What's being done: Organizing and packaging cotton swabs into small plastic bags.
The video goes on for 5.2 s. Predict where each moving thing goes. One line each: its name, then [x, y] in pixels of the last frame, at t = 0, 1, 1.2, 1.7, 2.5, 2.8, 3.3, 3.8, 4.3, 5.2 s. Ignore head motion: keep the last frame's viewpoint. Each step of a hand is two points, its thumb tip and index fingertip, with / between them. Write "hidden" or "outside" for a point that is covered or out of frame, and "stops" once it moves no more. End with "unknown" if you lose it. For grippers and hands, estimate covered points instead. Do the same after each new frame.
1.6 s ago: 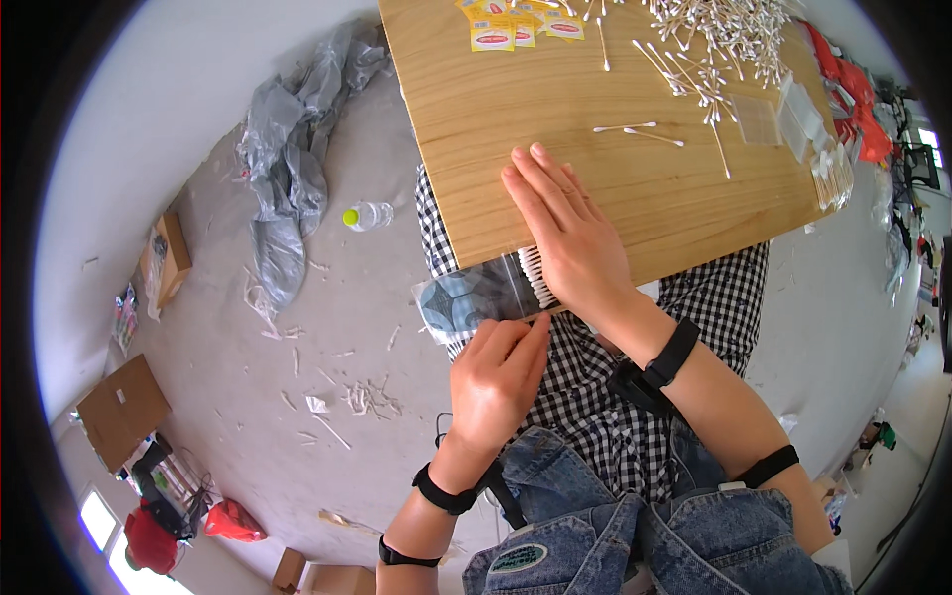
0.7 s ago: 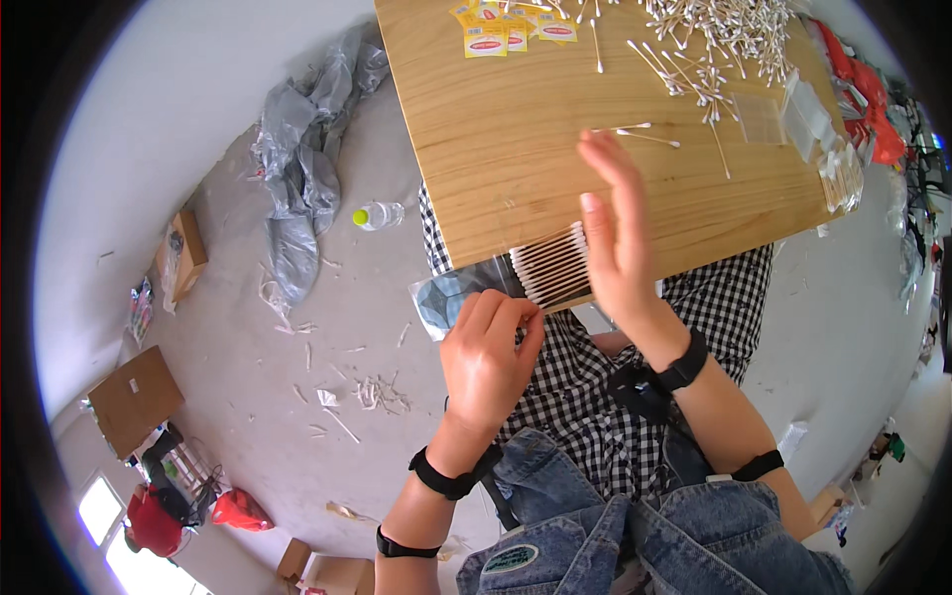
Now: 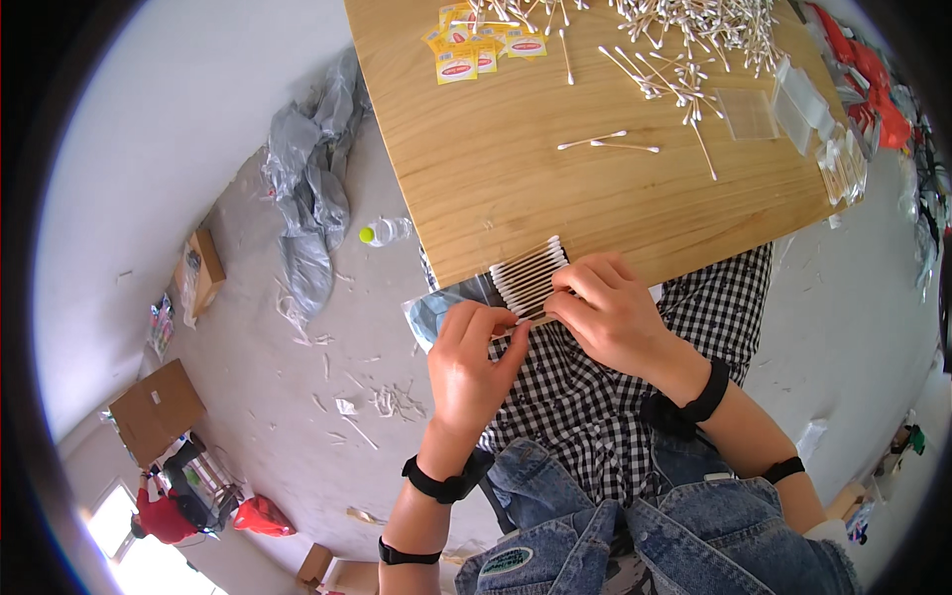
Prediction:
neat row of cotton swabs: [531, 277] [543, 280] [543, 280] [543, 280] [537, 278] [525, 287] [527, 280] [532, 281] [527, 286] [517, 294]
small clear plastic bag: [442, 311] [442, 311] [442, 311] [442, 311] [442, 311] [442, 311] [442, 311] [442, 311] [475, 310] [477, 311]
single cotton swab: [625, 146] [634, 151] [605, 136] hidden hidden hidden hidden hidden hidden hidden
left hand: [521, 326]/[510, 326] [615, 155]/[612, 146] [583, 166]/[574, 160] [483, 238]/[483, 226] [468, 284]/[462, 219] [471, 297]/[460, 229] [482, 286]/[472, 224] [437, 283]/[427, 225] [495, 332]/[478, 278] [504, 329]/[484, 287]
right hand: [561, 315]/[564, 309] [833, 292]/[836, 274] [801, 274]/[802, 251] [572, 225]/[562, 186] [575, 238]/[551, 205] [525, 240]/[522, 190] [513, 240]/[504, 187] [513, 239]/[494, 185] unknown

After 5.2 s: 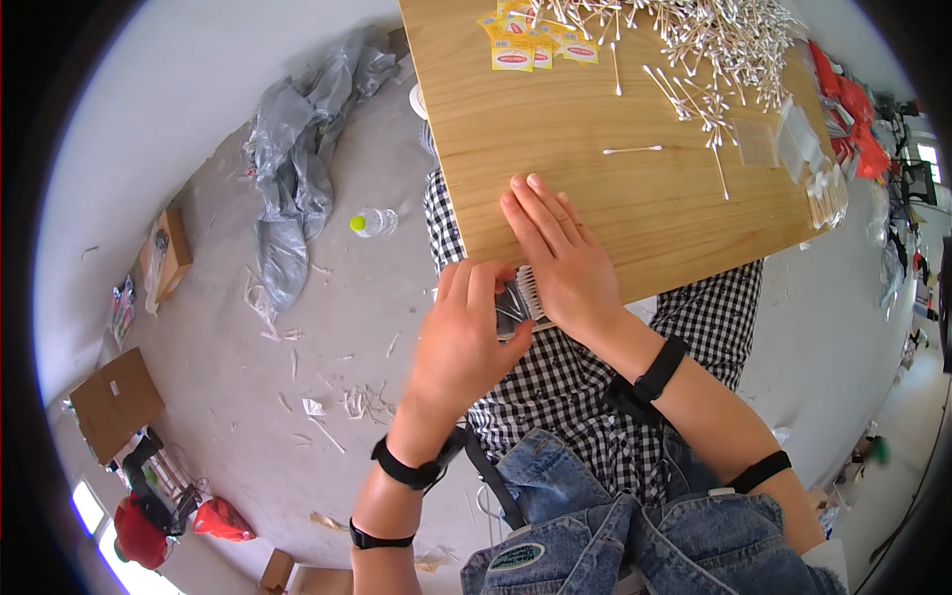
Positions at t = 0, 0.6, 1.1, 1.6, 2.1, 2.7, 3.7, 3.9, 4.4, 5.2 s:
neat row of cotton swabs: [533, 292] [527, 290] [524, 287] [517, 295] [508, 301] [507, 303] [520, 301] stops
small clear plastic bag: [504, 305] [470, 302] [467, 295] [499, 295] [486, 306] [487, 305] [503, 309] [503, 309] [503, 309] [479, 308]
yellow paper label: [512, 57] [512, 57] [512, 57] [512, 57] [512, 57] [512, 57] [507, 62] [511, 65] [495, 67] [574, 300]
left hand: [524, 326]/[511, 281] [524, 323]/[505, 306] [508, 309]/[488, 305] [505, 305]/[496, 311] [508, 332]/[488, 285] [513, 329]/[506, 266] [502, 76]/[464, 65] [516, 70]/[479, 61] [464, 81]/[450, 87] [487, 302]/[443, 276]
right hand: [530, 250]/[513, 193] [522, 247]/[511, 193] [516, 251]/[510, 194] [514, 255]/[505, 200] [508, 255]/[491, 201] [514, 251]/[509, 192] [588, 248]/[586, 198] [617, 245]/[616, 202] [616, 247]/[616, 205] [584, 288]/[589, 282]

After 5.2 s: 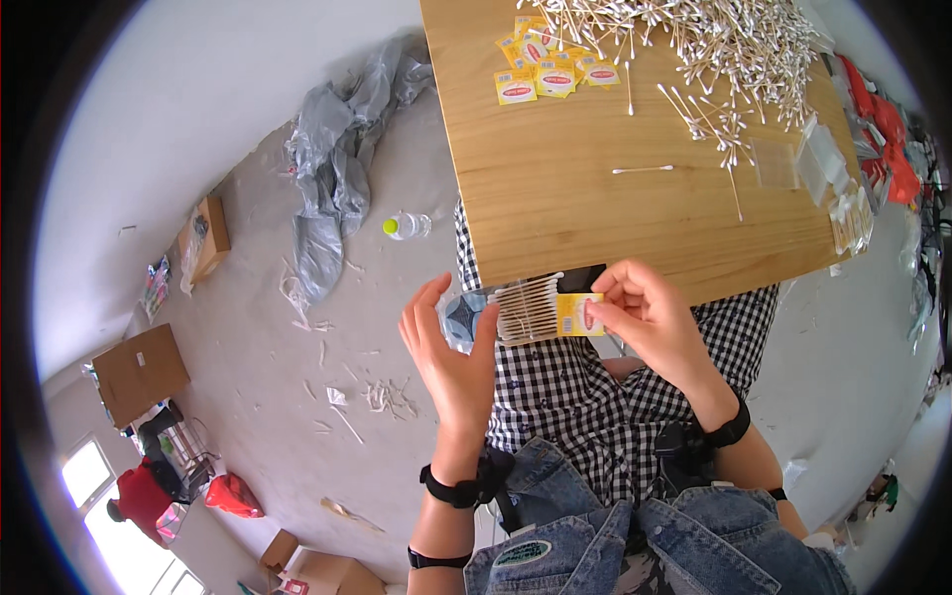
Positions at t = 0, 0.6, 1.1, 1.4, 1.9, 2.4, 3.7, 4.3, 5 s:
small clear plastic bag: [491, 315] [495, 311] [502, 313] [507, 313] [518, 311] [514, 314] [506, 305] stops
yellow paper label: [579, 314] [538, 302] [529, 306] [527, 307] [526, 308] [516, 311] stops
loose bunch of cotton swabs: [711, 120] [711, 120] [711, 120] [711, 120] [711, 120] [711, 120] [711, 120] [731, 136] [692, 171]
left hand: [497, 310]/[458, 284] [510, 304]/[480, 288] [502, 298]/[477, 286] [488, 290]/[474, 288] [481, 273]/[485, 296] [475, 272]/[470, 286] [470, 300]/[418, 273] [696, 151]/[711, 111] [625, 203]/[626, 157]
right hand: [589, 303]/[595, 298] [549, 295]/[561, 286] [577, 276]/[582, 247] [592, 282]/[571, 244] [573, 295]/[557, 247] [573, 300]/[556, 248] [654, 207]/[651, 170] [727, 183]/[736, 152] [705, 197]/[690, 160]

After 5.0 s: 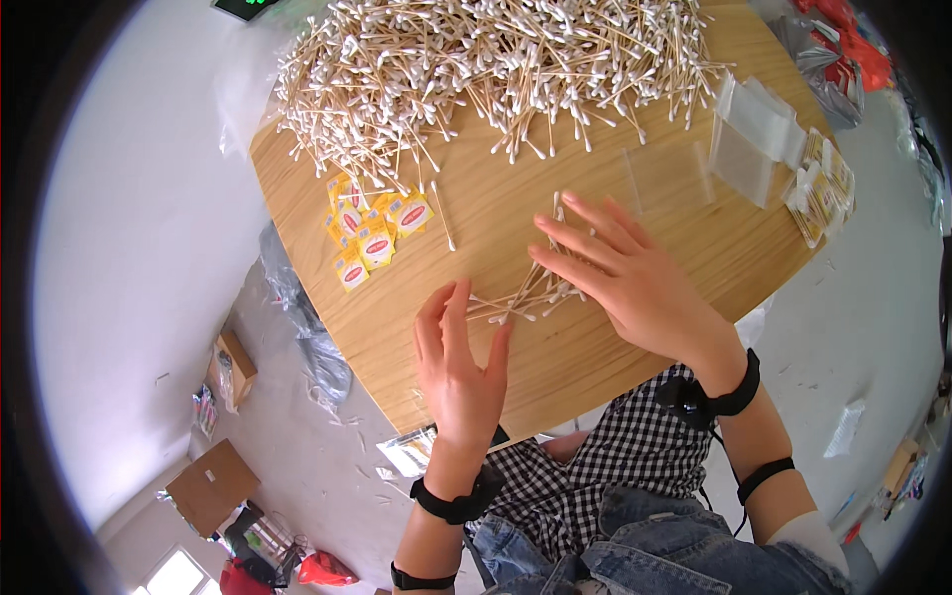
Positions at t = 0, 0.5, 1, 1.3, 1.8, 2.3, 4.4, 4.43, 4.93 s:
loose bunch of cotton swabs: [541, 280] [535, 301] [516, 313] [537, 307] [536, 303] [539, 294] [538, 331] stops
single cotton swab: hidden hidden [487, 294] [526, 217] [526, 217] [539, 222] [535, 177] stops
left hand: [495, 326]/[473, 287] [497, 325]/[504, 306] [517, 340]/[502, 300] [538, 332]/[523, 260] [543, 336]/[511, 275] [594, 322]/[508, 258] [602, 349]/[506, 282] [602, 349]/[506, 282] [599, 342]/[504, 278]
right hand: [586, 281]/[549, 252] [595, 281]/[582, 267] [556, 296]/[538, 275] [587, 310]/[564, 267] [570, 281]/[557, 255] [581, 212]/[576, 206] [648, 381]/[637, 377] [647, 387]/[636, 384] [612, 330]/[580, 315]

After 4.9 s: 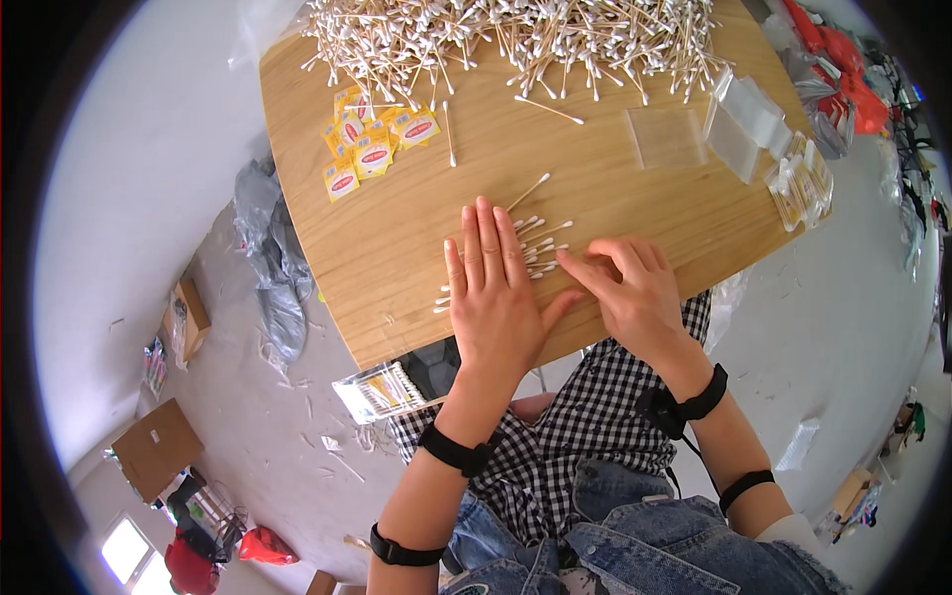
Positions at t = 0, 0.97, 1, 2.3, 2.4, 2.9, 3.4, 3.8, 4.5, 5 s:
loose bunch of cotton swabs: [530, 254] [510, 259] [509, 260] [516, 255] [513, 257] [507, 262] [543, 246] [530, 241] [533, 263] [530, 267]
left hand: [580, 292]/[495, 211] [459, 314]/[450, 299] [461, 313]/[452, 297] [505, 310]/[480, 295] [493, 318]/[462, 306] [509, 325]/[490, 320] [591, 297]/[513, 216] [569, 288]/[500, 208] [586, 315]/[508, 235] [583, 323]/[506, 245]
right hand: [595, 278]/[567, 256] [546, 281]/[549, 278] [544, 279]/[548, 277] [557, 272]/[556, 267] [554, 276]/[553, 271] [548, 282]/[550, 276] [755, 329]/[757, 319] [683, 263]/[681, 230] [576, 234]/[565, 226] [605, 260]/[600, 242]

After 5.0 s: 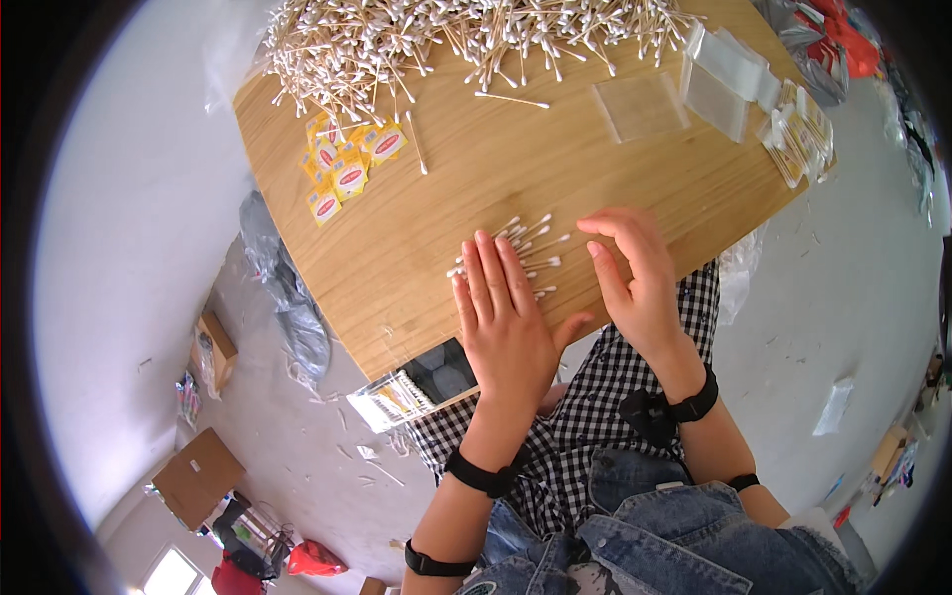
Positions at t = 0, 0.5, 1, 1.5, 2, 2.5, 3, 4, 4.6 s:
loose bunch of cotton swabs: [524, 260] [503, 257] [503, 257] [503, 257] [507, 250] [508, 249] [526, 245] [503, 268] [500, 266]
left hand: [588, 310]/[497, 241] [441, 330]/[368, 283] [429, 300]/[396, 252] [442, 278]/[414, 255] [485, 274]/[475, 269] [499, 320]/[495, 313] [584, 277]/[492, 209] [424, 309]/[389, 259] [431, 306]/[401, 238]
right hand: [598, 243]/[589, 226] [530, 310]/[546, 231] [579, 236]/[576, 170] [577, 228]/[581, 165] [558, 254]/[565, 203] [578, 253]/[586, 202] [585, 241]/[593, 192] [576, 225]/[545, 176] [581, 236]/[537, 178]

